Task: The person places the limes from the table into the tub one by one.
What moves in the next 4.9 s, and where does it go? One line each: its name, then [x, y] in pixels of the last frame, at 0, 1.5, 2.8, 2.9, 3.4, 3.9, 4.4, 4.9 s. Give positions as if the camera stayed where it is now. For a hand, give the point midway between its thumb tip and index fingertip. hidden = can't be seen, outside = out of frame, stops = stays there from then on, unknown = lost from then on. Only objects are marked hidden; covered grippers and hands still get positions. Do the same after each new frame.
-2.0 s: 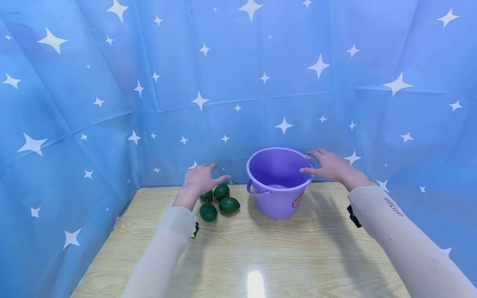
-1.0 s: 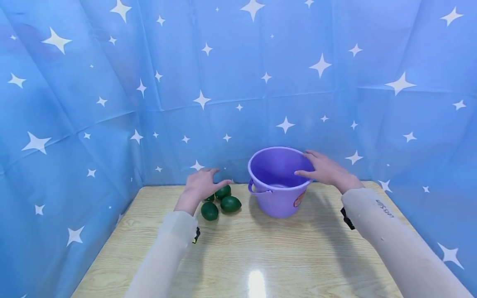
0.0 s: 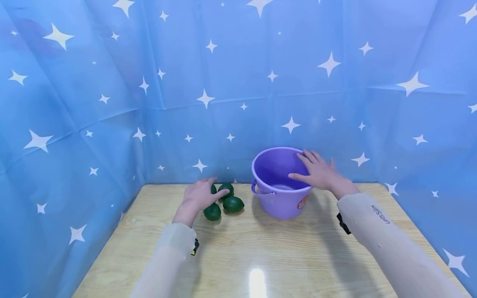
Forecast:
left hand: [229, 185] [221, 199] [220, 208] stops

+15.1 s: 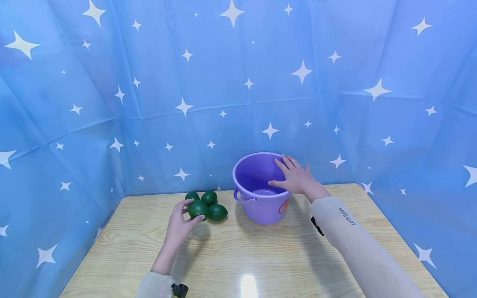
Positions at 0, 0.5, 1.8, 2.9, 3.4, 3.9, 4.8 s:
dark green lime: [198, 210] [198, 210] [201, 209] [202, 207] [203, 207] [204, 206] [205, 204]
left hand: [203, 208] [204, 208] [207, 207] [209, 205] [209, 205] stops

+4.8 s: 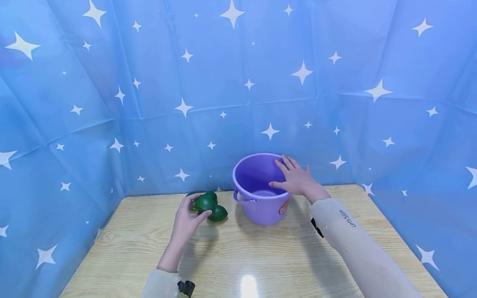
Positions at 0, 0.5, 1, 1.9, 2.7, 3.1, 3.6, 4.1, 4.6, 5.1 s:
dark green lime: [205, 204] [206, 203] [206, 201] [208, 199] [211, 196] [214, 193] [219, 191] [221, 189] [224, 187] [228, 183]
left hand: [211, 203] [211, 202] [212, 200] [214, 197] [217, 192] [221, 190] [225, 188] [229, 185] [232, 183] [237, 180]

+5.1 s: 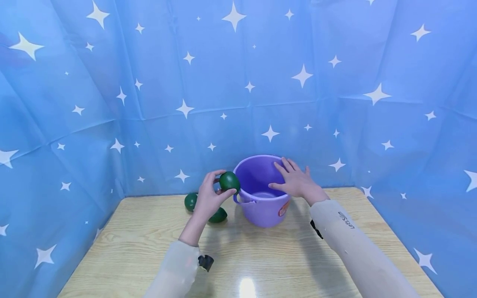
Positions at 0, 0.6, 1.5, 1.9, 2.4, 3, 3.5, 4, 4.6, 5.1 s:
dark green lime: [230, 183] [233, 181] [235, 180] [259, 194] [259, 194] hidden hidden hidden hidden hidden
left hand: [237, 181] [241, 179] [243, 177] [242, 176] [239, 178] [237, 181] [234, 183] [232, 186] [230, 189] [228, 192]

